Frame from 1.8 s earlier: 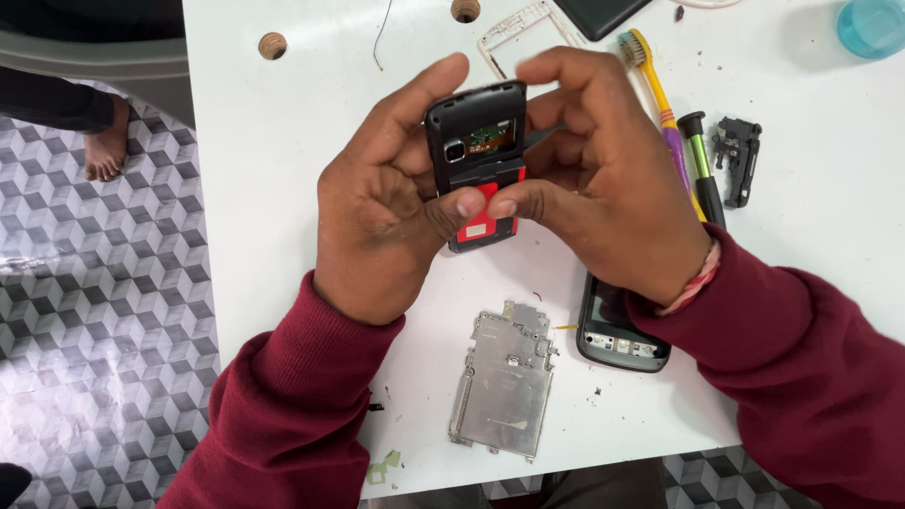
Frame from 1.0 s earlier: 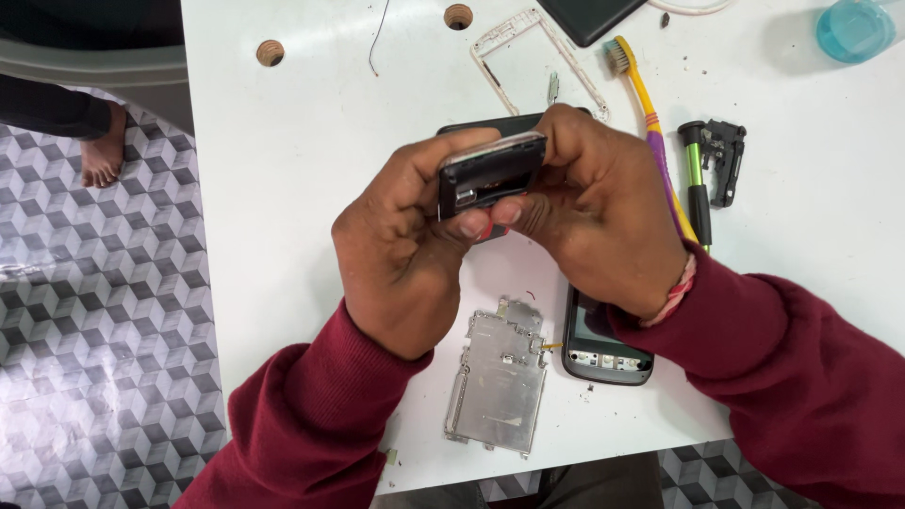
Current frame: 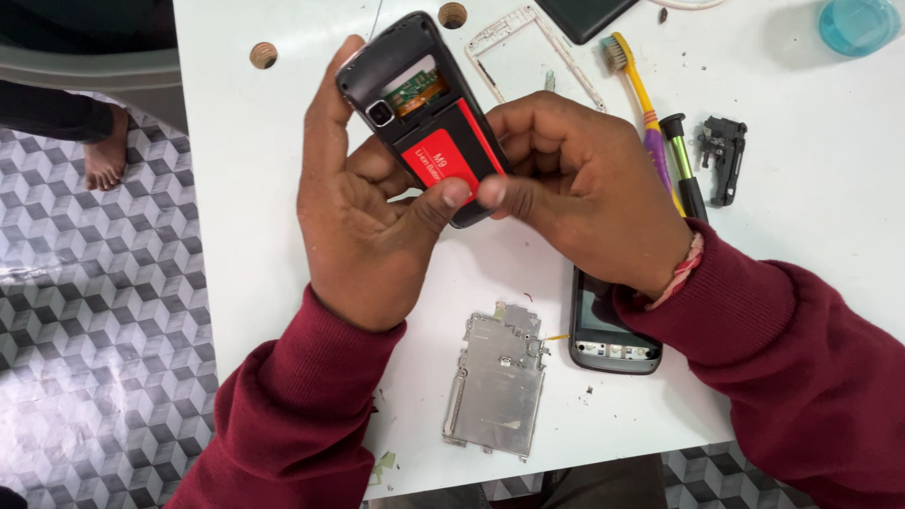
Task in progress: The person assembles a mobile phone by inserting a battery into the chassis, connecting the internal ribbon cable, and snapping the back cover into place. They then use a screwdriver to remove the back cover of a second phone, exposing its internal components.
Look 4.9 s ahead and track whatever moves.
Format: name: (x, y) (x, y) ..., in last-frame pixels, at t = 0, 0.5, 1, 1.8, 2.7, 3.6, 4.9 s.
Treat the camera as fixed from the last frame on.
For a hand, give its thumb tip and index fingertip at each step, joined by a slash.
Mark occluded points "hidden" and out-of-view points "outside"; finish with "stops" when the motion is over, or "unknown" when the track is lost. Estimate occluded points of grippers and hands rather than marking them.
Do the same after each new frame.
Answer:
black and silver keypad phone: (421, 123) (440, 146) (440, 166) (345, 156) (423, 177) (449, 174) (463, 163)
glossy black back cover: (501, 129) (501, 129) (501, 129) (514, 141) (444, 156) (449, 174) (461, 175)
left hand: (472, 180)/(351, 44) (481, 195)/(404, 118) (460, 192)/(420, 135) (308, 115)/(333, 107) (431, 187)/(377, 60) (426, 184)/(421, 85) (429, 162)/(348, 66)
right hand: (483, 197)/(477, 139) (476, 214)/(499, 179) (479, 202)/(499, 188) (538, 172)/(533, 85) (457, 257)/(439, 120) (490, 202)/(480, 82) (510, 197)/(500, 152)

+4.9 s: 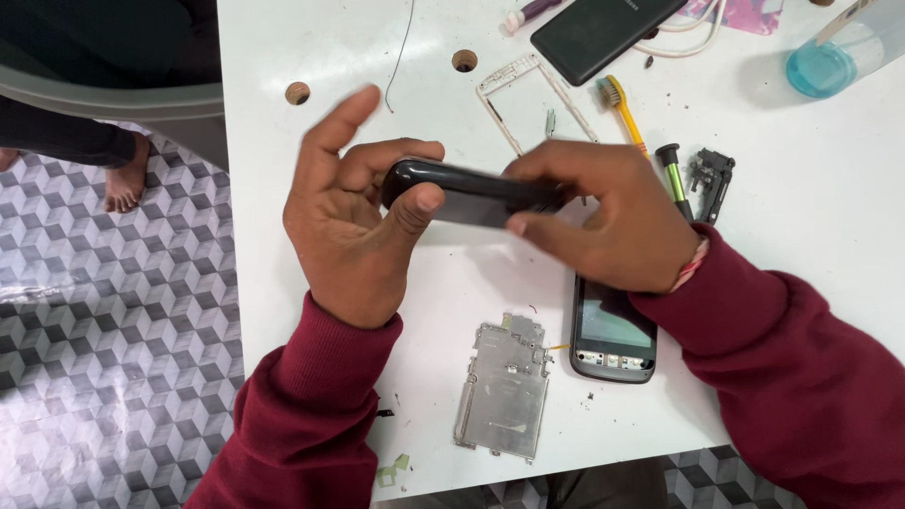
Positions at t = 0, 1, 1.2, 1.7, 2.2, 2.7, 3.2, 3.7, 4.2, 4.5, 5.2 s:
black and silver keypad phone: (474, 191) (487, 187) (498, 208) (488, 228) (459, 196) (484, 212) (485, 189) (533, 203) (455, 214) (470, 201) (489, 242)
glossy black back cover: (474, 202) (490, 199) (498, 223) (487, 237) (463, 209) (485, 219) (483, 198) (531, 207) (454, 222) (469, 212) (482, 243)
yellow and purple toothbrush: (638, 148) (638, 148) (638, 148) (638, 148) (638, 148) (638, 148) (638, 148) (638, 148) (638, 148) (638, 148) (678, 186)
left hand: (445, 190)/(374, 105) (480, 222)/(452, 164) (475, 218)/(457, 178) (472, 228)/(464, 184) (432, 198)/(360, 110) (486, 230)/(469, 197) (456, 197)/(444, 178) (508, 268)/(497, 158) (460, 210)/(406, 147) (501, 235)/(465, 150) (499, 216)/(473, 147)
right hand: (516, 222)/(507, 181) (505, 221)/(510, 173) (504, 256)/(518, 206) (494, 251)/(500, 173) (524, 233)/(513, 150) (511, 224)/(520, 189) (510, 225)/(524, 165) (522, 211)/(551, 135) (517, 261)/(479, 187) (525, 230)/(505, 191) (642, 153)/(675, 130)

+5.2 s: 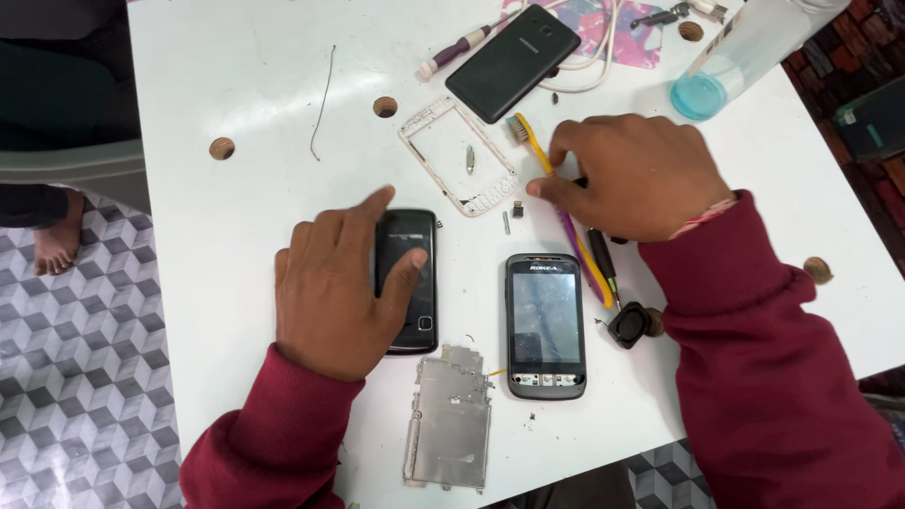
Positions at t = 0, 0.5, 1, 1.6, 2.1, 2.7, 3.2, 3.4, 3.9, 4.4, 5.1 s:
black and silver keypad phone: (406, 280) (409, 280) (380, 236) (359, 259) (385, 263) (367, 250) stops
glossy black back cover: (406, 280) (406, 282) (382, 239) hidden hidden hidden hidden hidden hidden hidden hidden
black Nokia touchscreen phone: (544, 325) (544, 325) (544, 325) (544, 325) (544, 325) (544, 325) (536, 295) (451, 313) (341, 287) (346, 294) (363, 307)
silver metal shield plate: (448, 417) (448, 417) (448, 417) (448, 417) (448, 417) (448, 417) (448, 417) (448, 417) (445, 413) (476, 300) (609, 148)
yellow and purple toothbrush: (563, 215) (556, 159) (545, 190) (541, 181) (524, 219) (526, 175) (507, 182) (498, 184) (535, 197) stops
white phone bezel frame: (458, 156) (458, 156) (458, 156) (458, 156) (468, 181) (453, 173) stops
left hand: (416, 253)/(384, 191) (446, 294)/(420, 225) (378, 266)/(345, 171) (320, 220)/(331, 191) (416, 290)/(396, 219) (458, 297)/(451, 250) (525, 367)/(527, 320) (453, 314)/(450, 301) (230, 232)/(276, 237) (251, 229)/(291, 239) (298, 229)/(331, 241)
right hand: (541, 184)/(569, 161) (545, 159)/(544, 129) (521, 220)/(527, 204) (514, 190)/(501, 167) (512, 224)/(481, 206) (528, 181)/(492, 153) (516, 196)/(481, 170) (507, 192)/(478, 168) (455, 386)/(451, 322) (468, 325)/(435, 248) (574, 153)/(583, 143)

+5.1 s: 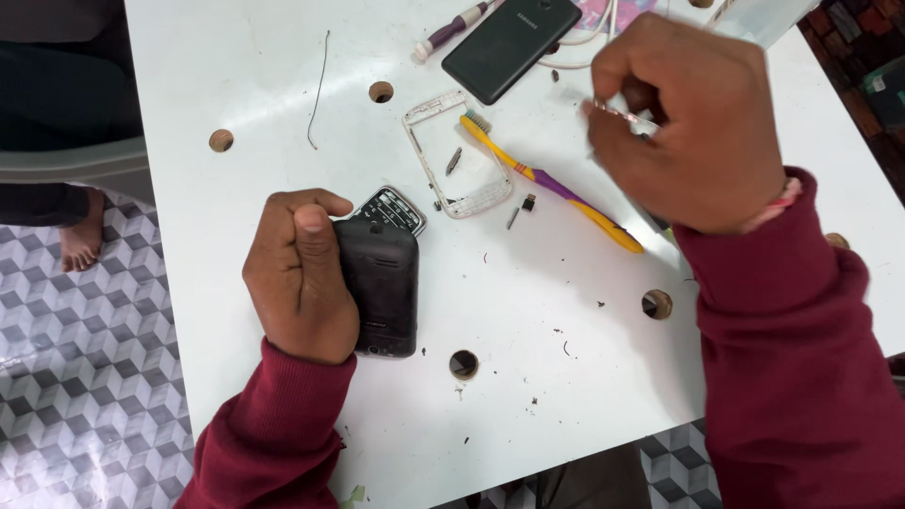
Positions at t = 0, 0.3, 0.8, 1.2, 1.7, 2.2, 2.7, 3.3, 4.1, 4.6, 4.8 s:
black Nokia touchscreen phone: (375, 287) (386, 289) (407, 289) (412, 285) (417, 291) (415, 291) (436, 254) (441, 266) (461, 271) (461, 273) (459, 280)
silver metal shield plate: (629, 120) (612, 118) (632, 87) (574, 77) stops
green and black screwdriver: (659, 223) (659, 223) (659, 223) (659, 223) (629, 197) (644, 246) (630, 252) (612, 259) (593, 167) (578, 164) (579, 152)
small black square speaker module: (689, 265) (689, 265) (689, 265) (689, 265) (689, 265) (689, 265) (689, 265) (689, 265) (543, 239) (521, 248) (512, 232)
left hand: (308, 207)/(341, 220) (334, 200)/(361, 220) (389, 191)/(387, 222) (433, 223)/(399, 217) (436, 228)/(401, 222) (409, 222)/(401, 223) (414, 245)/(372, 204) (421, 267)/(414, 208) (408, 305)/(446, 205) (470, 280)/(443, 209) (466, 270)/(436, 216)
right hand: (591, 127)/(601, 115) (585, 152)/(591, 97) (586, 116)/(604, 71) (605, 145)/(620, 123) (590, 151)/(576, 127) (546, 206)/(532, 196) (537, 200)/(527, 191) (524, 201)/(505, 188) (604, 108)/(583, 115) (602, 101)/(584, 117) (608, 90)/(598, 110)

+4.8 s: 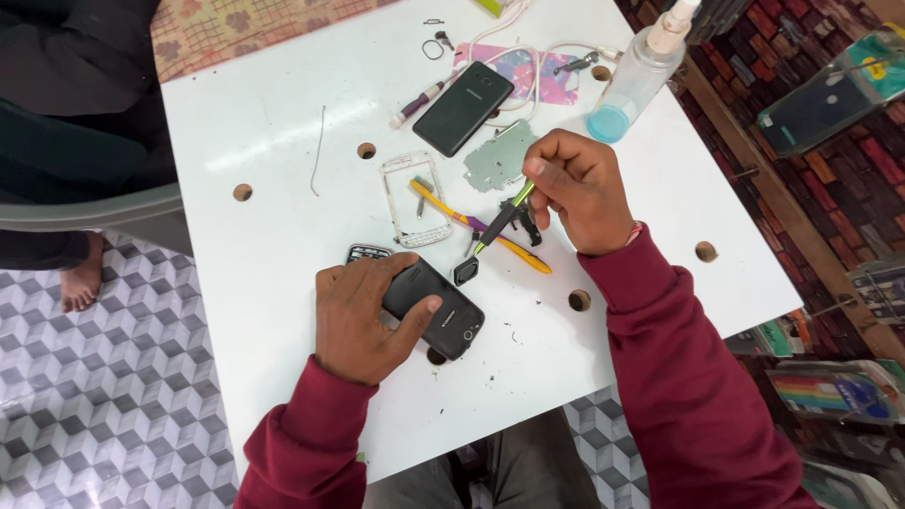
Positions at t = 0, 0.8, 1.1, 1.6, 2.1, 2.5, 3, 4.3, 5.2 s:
black Nokia touchscreen phone: (433, 307) (433, 311) (441, 318) (443, 324) (414, 307) (406, 290) (396, 289) (411, 316) (407, 324)
green and black screwdriver: (499, 222) (532, 262) (501, 309) (522, 301) (598, 262) (539, 237) (475, 295) (453, 306) (486, 205)
small black square speaker module: (465, 271) (414, 275) (421, 276) (437, 276) (538, 190) (532, 195) stops
left hand: (437, 299)/(411, 259) (422, 284)/(414, 267) (431, 293)/(417, 267) (436, 300)/(425, 275) (411, 289)/(396, 249) (414, 286)/(379, 255) (407, 285)/(379, 259) (435, 338)/(428, 265) (446, 326)/(425, 280)
right hand: (531, 161)/(527, 173) (498, 186)/(491, 193) (441, 275)/(442, 272) (457, 276)/(460, 263) (548, 185)/(565, 195) (521, 178)/(536, 178) (452, 254)/(471, 243) (459, 292)/(435, 284) (502, 246)/(466, 222)

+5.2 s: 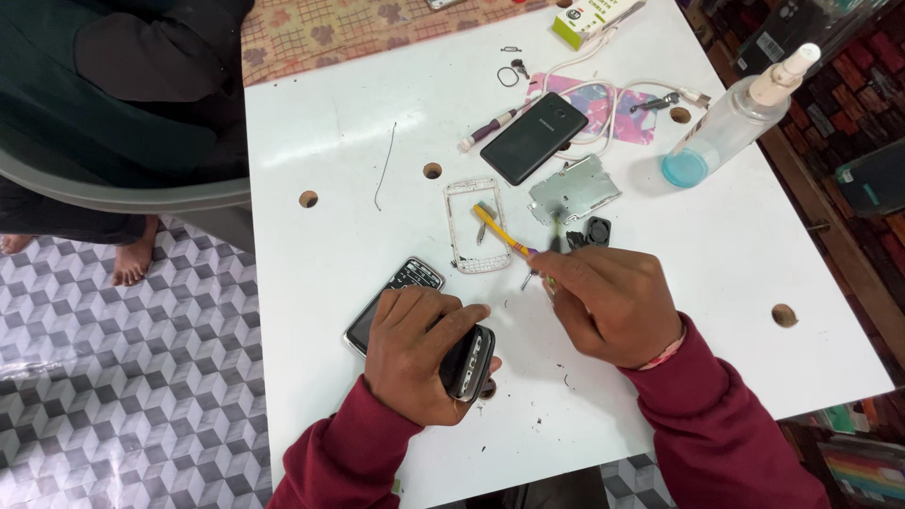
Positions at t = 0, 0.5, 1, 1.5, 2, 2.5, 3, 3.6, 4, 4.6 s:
black Nokia touchscreen phone: (455, 353) (467, 369) (471, 367) (467, 361) (469, 364) (474, 374) (476, 368) (482, 367) (475, 352) (447, 333)
green and black screwdriver: (557, 247) (517, 302) (607, 206) (523, 383) (505, 419) (515, 419) (529, 413) (533, 412) (526, 407) (555, 395)
left hand: (493, 360)/(479, 312) (468, 378)/(489, 327) (475, 377)/(494, 327) (484, 369)/(484, 323) (462, 379)/(489, 332) (474, 382)/(501, 343) (482, 410)/(508, 336) (456, 355)/(493, 315) (476, 378)/(500, 308) (454, 327)/(492, 298)
right hand: (559, 284)/(528, 257) (535, 313)/(530, 257) (609, 237)/(583, 246) (502, 359)/(501, 350) (493, 364)/(491, 366) (496, 379)/(504, 374) (506, 367)/(517, 364) (502, 370)/(513, 364) (487, 379)/(495, 350) (499, 367)/(512, 324)

